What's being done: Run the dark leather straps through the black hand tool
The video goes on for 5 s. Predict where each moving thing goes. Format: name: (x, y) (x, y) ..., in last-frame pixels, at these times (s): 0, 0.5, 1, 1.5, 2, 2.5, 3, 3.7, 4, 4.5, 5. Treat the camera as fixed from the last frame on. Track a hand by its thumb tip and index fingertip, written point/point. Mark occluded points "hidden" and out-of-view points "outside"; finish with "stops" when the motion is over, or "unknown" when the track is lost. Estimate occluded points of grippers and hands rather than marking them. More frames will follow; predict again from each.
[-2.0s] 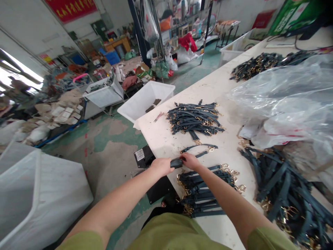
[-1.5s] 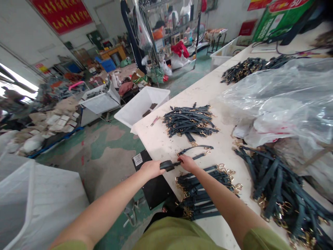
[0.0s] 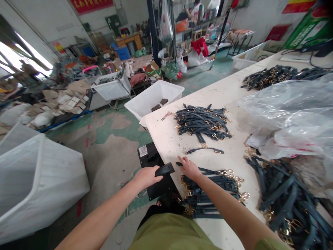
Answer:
black hand tool: (164, 170) (175, 163) (182, 163) (174, 161) (167, 161) (163, 171) (172, 171) (182, 170) (166, 167) (165, 163) (167, 161)
dark leather strap with gold clasp: (201, 169) (205, 170) (208, 170) (205, 169) (204, 170) (201, 172) (204, 172) (208, 173) (204, 172) (207, 171) (208, 170)
left hand: (162, 178)/(159, 171) (176, 168)/(172, 163) (178, 167)/(174, 162) (175, 163)/(171, 162) (164, 166)/(161, 162) (160, 179)/(158, 172) (170, 179)/(167, 171) (177, 176)/(174, 170) (165, 174)/(161, 168) (162, 169)/(160, 165) (163, 167)/(162, 162)
right hand: (184, 167)/(180, 159) (190, 166)/(188, 164) (191, 166)/(188, 164) (191, 165)/(189, 164) (186, 166)/(186, 164) (182, 170)/(182, 168) (186, 168)/(185, 167) (188, 168)/(187, 168) (188, 167)/(188, 168) (194, 167)/(193, 168) (190, 152)/(191, 149)

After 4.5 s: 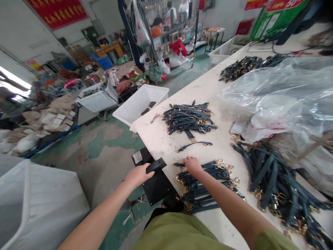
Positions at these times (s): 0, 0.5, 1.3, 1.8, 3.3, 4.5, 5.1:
black hand tool: (156, 166) (158, 164) (156, 164) (162, 157) (158, 157) (152, 164) (165, 158)
dark leather strap with gold clasp: (195, 143) (195, 145) (184, 152) (186, 151) (185, 152) (182, 158) (188, 156)
left hand: (153, 173)/(152, 169) (154, 171)/(153, 166) (153, 171)/(151, 167) (161, 163)/(159, 158) (157, 161)/(155, 158) (150, 170)/(150, 165) (164, 163)/(161, 160)
right hand: (186, 164)/(186, 165) (180, 150)/(182, 147) (165, 156)/(171, 152) (178, 152)/(178, 152) (179, 152)/(178, 152) (174, 159)/(173, 158) (181, 156)/(182, 156)

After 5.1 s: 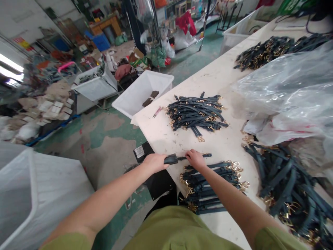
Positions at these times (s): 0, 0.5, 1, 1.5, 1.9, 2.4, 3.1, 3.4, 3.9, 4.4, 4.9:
black hand tool: (170, 160) (175, 160) (172, 160) (159, 152) (158, 150) (152, 164) (157, 166) (167, 158) (173, 154) (168, 155) (155, 163)
dark leather strap with gold clasp: (195, 156) (198, 156) (196, 158) (199, 163) (199, 163) (199, 163) (199, 163) (199, 163) hidden hidden hidden
dark leather strap with gold clasp: hidden hidden hidden hidden (197, 106) (187, 143) (195, 154) (198, 154) (199, 153) (199, 152) (194, 154)
left hand: (170, 165)/(166, 160) (173, 166)/(168, 161) (168, 166)/(166, 160) (157, 158)/(156, 152) (155, 157)/(153, 151) (149, 172)/(149, 165) (156, 175)/(153, 168) (165, 166)/(162, 160) (174, 160)/(170, 156) (166, 161)/(163, 156) (152, 170)/(150, 164)
right hand: (187, 155)/(187, 155) (188, 155)/(188, 155) (187, 155)/(187, 155) (195, 147)/(194, 146) (194, 107)/(194, 107) (201, 143)/(193, 140) (175, 157)/(175, 152) (180, 154)/(179, 153) (182, 153)/(180, 152) (182, 153)/(180, 152) (177, 156)/(177, 154)

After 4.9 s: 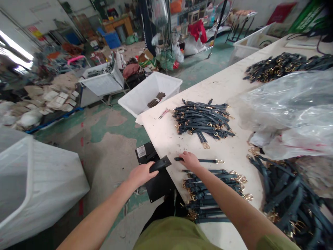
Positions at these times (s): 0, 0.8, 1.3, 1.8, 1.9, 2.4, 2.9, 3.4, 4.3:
black hand tool: (160, 165) (159, 173) (172, 163) (178, 165) (178, 164) (166, 159) (163, 153) (159, 162) (175, 163)
dark leather strap with gold clasp: (199, 160) (197, 165) (202, 166) (204, 165) (205, 165) (207, 169) (204, 172) (204, 172) hidden
dark leather strap with gold clasp: hidden hidden hidden hidden hidden hidden (203, 114) (193, 149) (206, 162)
left hand: (157, 172)/(155, 165) (156, 183)/(154, 175) (170, 170)/(167, 164) (174, 171)/(171, 165) (175, 171)/(171, 165) (164, 165)/(162, 161) (160, 160)/(158, 154) (156, 171)/(155, 164) (172, 170)/(170, 162)
right hand: (182, 160)/(181, 158) (172, 162)/(179, 161) (187, 164)/(186, 163) (188, 164)/(187, 162) (188, 164)/(187, 162) (196, 168)/(195, 168) (199, 120)/(198, 118) (194, 152)/(190, 152) (187, 161)/(187, 159)

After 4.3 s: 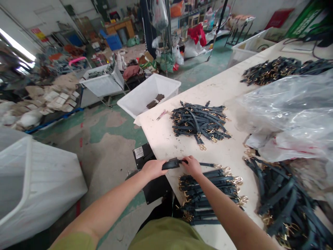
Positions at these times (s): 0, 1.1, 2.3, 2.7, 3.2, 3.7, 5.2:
black hand tool: (170, 164) (173, 162) (173, 163) (175, 163) (173, 161) (159, 156) (158, 171)
dark leather strap with gold clasp: hidden hidden hidden hidden hidden (195, 120) (197, 163)
left hand: (166, 171)/(165, 164) (173, 170)/(169, 164) (174, 169)/(170, 164) (175, 168)/(171, 163) (169, 166)/(167, 160) (156, 163)/(155, 157) (155, 178)/(154, 171)
right hand: (183, 162)/(183, 161) (186, 163)/(185, 161) (187, 164)/(185, 162) (188, 164)/(185, 161) (188, 164)/(185, 162) (196, 129)/(198, 125) (181, 162)/(181, 160)

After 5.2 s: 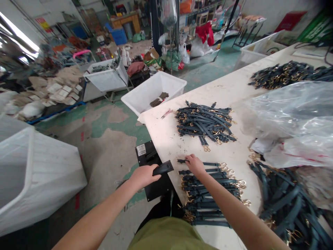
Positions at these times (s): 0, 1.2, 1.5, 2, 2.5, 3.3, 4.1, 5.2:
black hand tool: (163, 169) (166, 162) (162, 165) (163, 169) (172, 163) (185, 162) (161, 158) (184, 159)
dark leather strap with gold clasp: (202, 163) (203, 162) (203, 163) (201, 167) (204, 167) (206, 167) (199, 167) (209, 168)
left hand: (160, 176)/(158, 169) (165, 169)/(162, 163) (159, 172)/(157, 166) (160, 177)/(158, 170) (171, 170)/(169, 162) (183, 168)/(180, 163) (159, 165)/(158, 159) (181, 165)/(178, 161)
right hand: (186, 161)/(185, 159) (191, 161)/(189, 159) (186, 163)/(186, 160) (181, 165)/(181, 161) (186, 165)/(184, 161) (189, 165)/(186, 161) (187, 164)/(185, 161) (192, 163)/(191, 162)

